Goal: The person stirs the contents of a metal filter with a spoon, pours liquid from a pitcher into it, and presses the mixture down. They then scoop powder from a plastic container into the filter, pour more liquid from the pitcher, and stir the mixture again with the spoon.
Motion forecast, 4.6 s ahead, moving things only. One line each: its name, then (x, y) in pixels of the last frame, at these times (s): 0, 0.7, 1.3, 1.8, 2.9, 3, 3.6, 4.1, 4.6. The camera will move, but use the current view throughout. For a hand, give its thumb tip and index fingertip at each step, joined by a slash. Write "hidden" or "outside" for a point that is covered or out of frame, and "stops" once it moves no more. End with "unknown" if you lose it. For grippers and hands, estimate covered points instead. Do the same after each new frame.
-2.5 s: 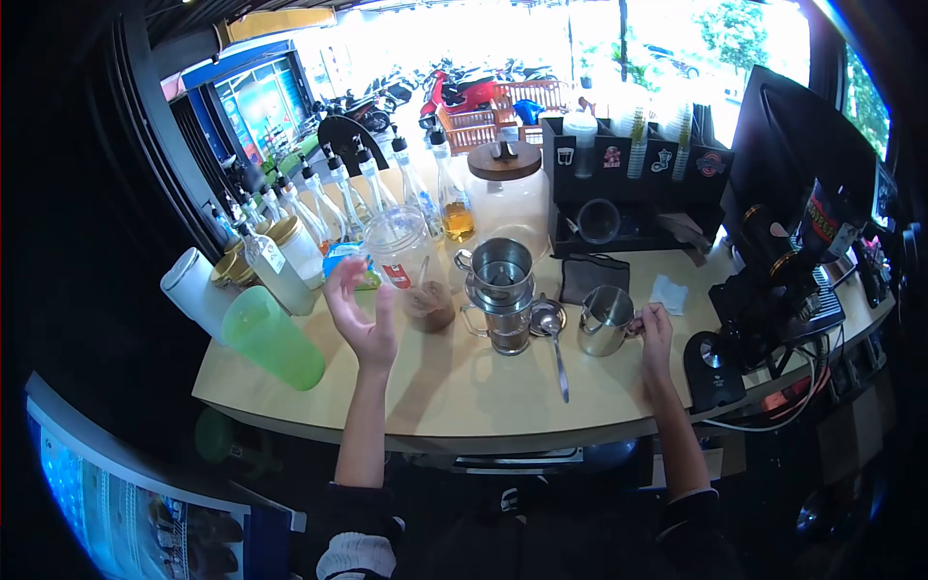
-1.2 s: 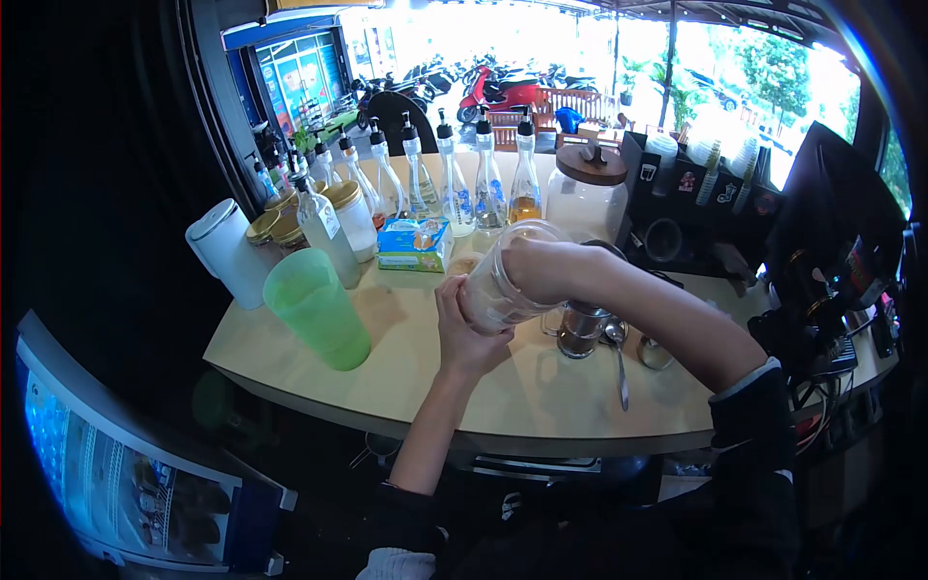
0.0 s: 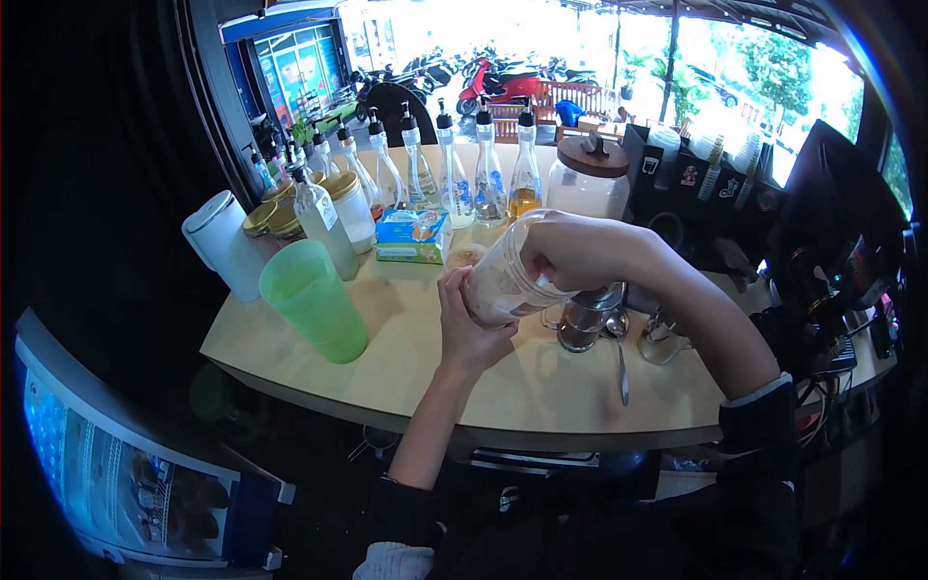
clear plastic powder container with red label: (506, 275) (514, 268) (499, 262) (490, 258) (485, 261) (485, 260) (488, 262) (489, 266) (486, 257)
white plastic spoon: hidden (561, 247) (576, 230) (644, 237) (633, 266) (630, 269) (605, 224) (547, 251) (497, 274)
left hand: (511, 316)/(470, 262) (514, 316)/(470, 266) (514, 312)/(465, 268) (518, 315)/(469, 278) (519, 317)/(471, 278) (519, 318)/(471, 280) (516, 319)/(465, 280) (517, 323)/(480, 283) (488, 294)/(443, 258)
right hand: (559, 271)/(545, 270) (599, 235)/(589, 231) (635, 223)/(628, 222) (683, 247)/(682, 240) (674, 283)/(673, 273) (676, 282)/(675, 273) (665, 240)/(663, 229) (542, 233)/(526, 217) (712, 281)/(716, 268)

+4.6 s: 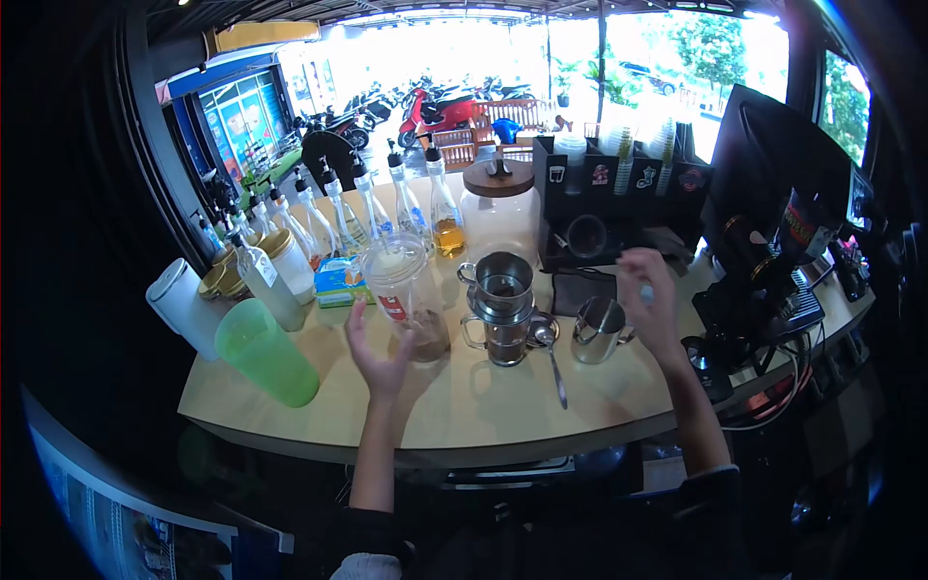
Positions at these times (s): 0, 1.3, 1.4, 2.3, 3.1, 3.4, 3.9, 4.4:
small steel pitcher: (597, 329) (606, 321) (606, 322) (561, 222) (530, 215) (528, 218) (527, 224) (534, 226)
metal coffee filter cup: (502, 286) (529, 271) (528, 273) (505, 274) (503, 271) (504, 271) (505, 272) hidden
left hand: (408, 326)/(362, 300) (522, 316)/(467, 256) (520, 318)/(467, 258) (518, 322)/(471, 261) stops
right hand: (621, 275)/(623, 261) (627, 331)/(625, 342) (627, 331)/(625, 342) (585, 213)/(600, 220) (536, 209)/(551, 209) (530, 212)/(558, 207) (526, 213)/(553, 208) (536, 213)/(559, 209)

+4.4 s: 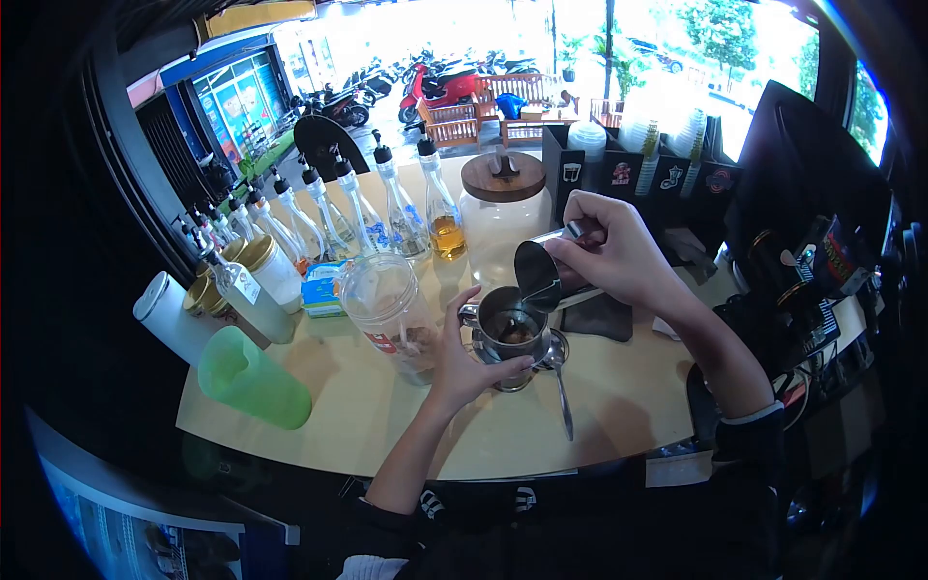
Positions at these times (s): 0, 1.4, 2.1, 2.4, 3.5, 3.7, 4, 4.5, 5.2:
small steel pitcher: (550, 271) (530, 262) (619, 311) (627, 348) (647, 337) stops
metal spoon: (561, 389) (561, 389) (561, 389) (561, 389) (563, 385) (567, 386) (570, 367) (540, 315) (535, 310)
right hand: (552, 244)/(580, 237) (532, 227)/(563, 224) (644, 283)/(661, 294) (657, 320)/(664, 334) (573, 407)/(562, 398) (575, 404)/(565, 393) (584, 372)/(582, 368) (557, 309)/(554, 301) (540, 314)/(538, 304)

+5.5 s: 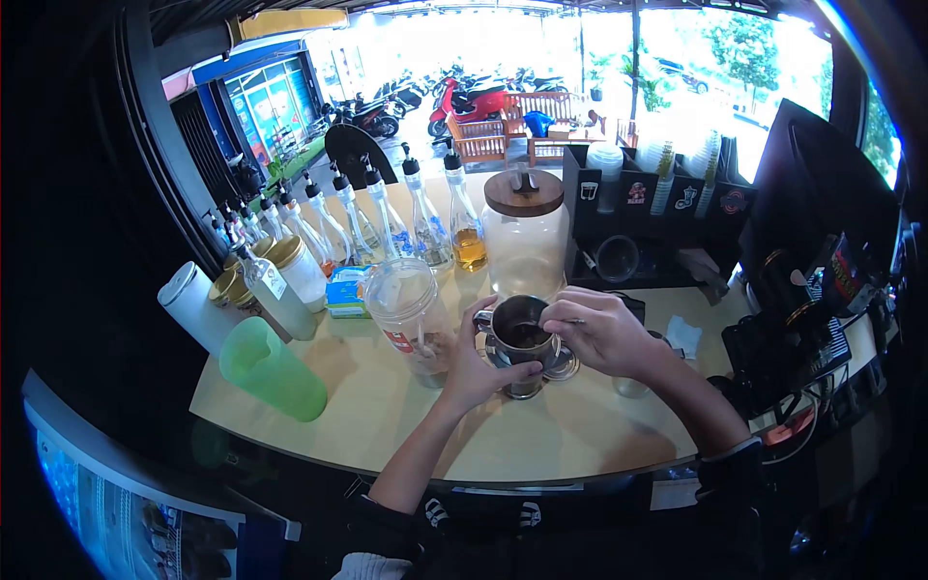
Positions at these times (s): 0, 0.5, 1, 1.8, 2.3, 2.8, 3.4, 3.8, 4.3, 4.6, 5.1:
metal spoon: (544, 323) (543, 330) (542, 338) (545, 345) (555, 328) (558, 323) (565, 341) (566, 321) (570, 321) (577, 325) (580, 319)
left hand: (535, 364)/(492, 295) (538, 365)/(493, 295) (540, 364)/(492, 291) (540, 357)/(509, 293) (531, 357)/(521, 278) (523, 356)/(527, 277) (520, 358)/(529, 281) (518, 355)/(530, 279) (522, 358)/(534, 285) stops
right hand: (546, 328)/(548, 315) (543, 338)/(547, 324) (551, 341)/(550, 332) (561, 363)/(555, 343) (579, 354)/(565, 334) (584, 355)/(565, 337) (581, 352)/(568, 335) (587, 320)/(568, 317) (588, 309)/(572, 315) (586, 315)/(572, 324) (583, 309)/(571, 317)

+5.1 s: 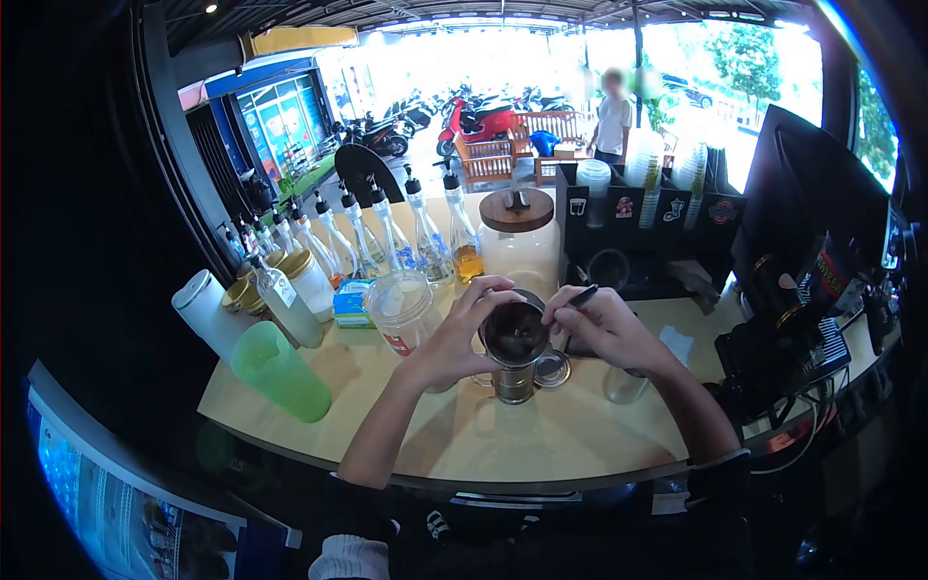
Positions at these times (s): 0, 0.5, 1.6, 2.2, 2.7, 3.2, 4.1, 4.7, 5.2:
metal spoon: (552, 319) (535, 321) (542, 336) (524, 347) (501, 368) (514, 362) (521, 349) (540, 338) (529, 339)
metal coffee filter cup: (513, 331) (514, 331) (517, 331) (507, 338) (498, 351) (506, 350) (507, 333) stops
left hand: (511, 363)/(522, 295) (518, 362)/(514, 292) (525, 361)/(510, 294) (521, 367)/(499, 300) (511, 380)/(486, 311) (523, 383)/(493, 311) (525, 355)/(496, 296) (520, 359)/(473, 293) (531, 360)/(477, 298)
right hand: (558, 312)/(549, 319) (555, 338)/(549, 322) (560, 371)/(550, 347) (541, 384)/(531, 356) (530, 406)/(512, 379) (532, 389)/(522, 367) (531, 355)/(526, 341) (538, 336)/(540, 329) (528, 332)/(530, 327)

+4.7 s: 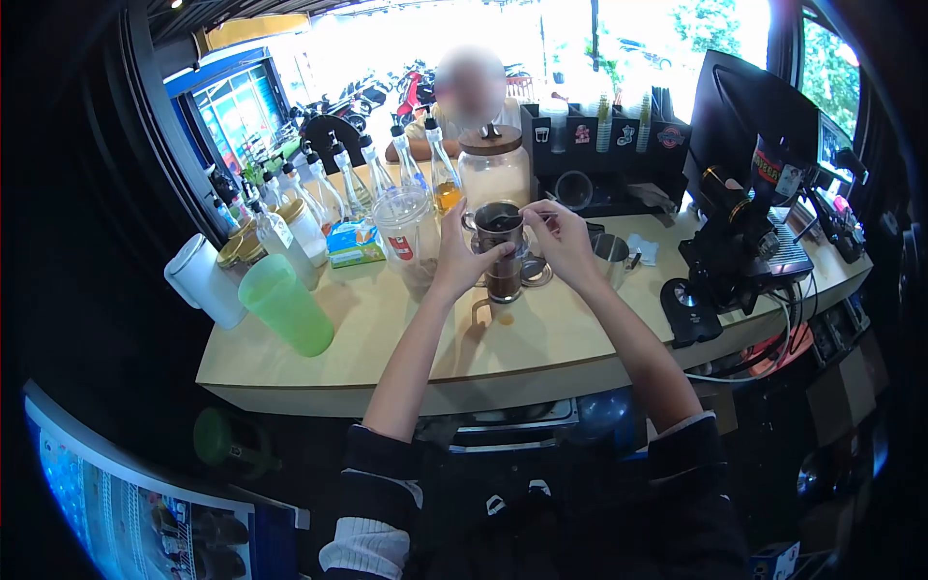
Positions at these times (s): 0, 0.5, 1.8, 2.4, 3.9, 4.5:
metal spoon: (526, 216) (518, 217) (536, 214) (542, 209) (523, 183) (522, 183)
left hand: (510, 244)/(463, 198) (519, 244)/(468, 200) (525, 240)/(476, 205) (521, 244)/(471, 204) (510, 244)/(488, 188) (508, 243)/(492, 186)
right hand: (525, 212)/(525, 210) (517, 208)/(517, 209) (544, 212)/(535, 209) (547, 204)/(536, 206) (531, 171)/(522, 183) (524, 172)/(516, 182)

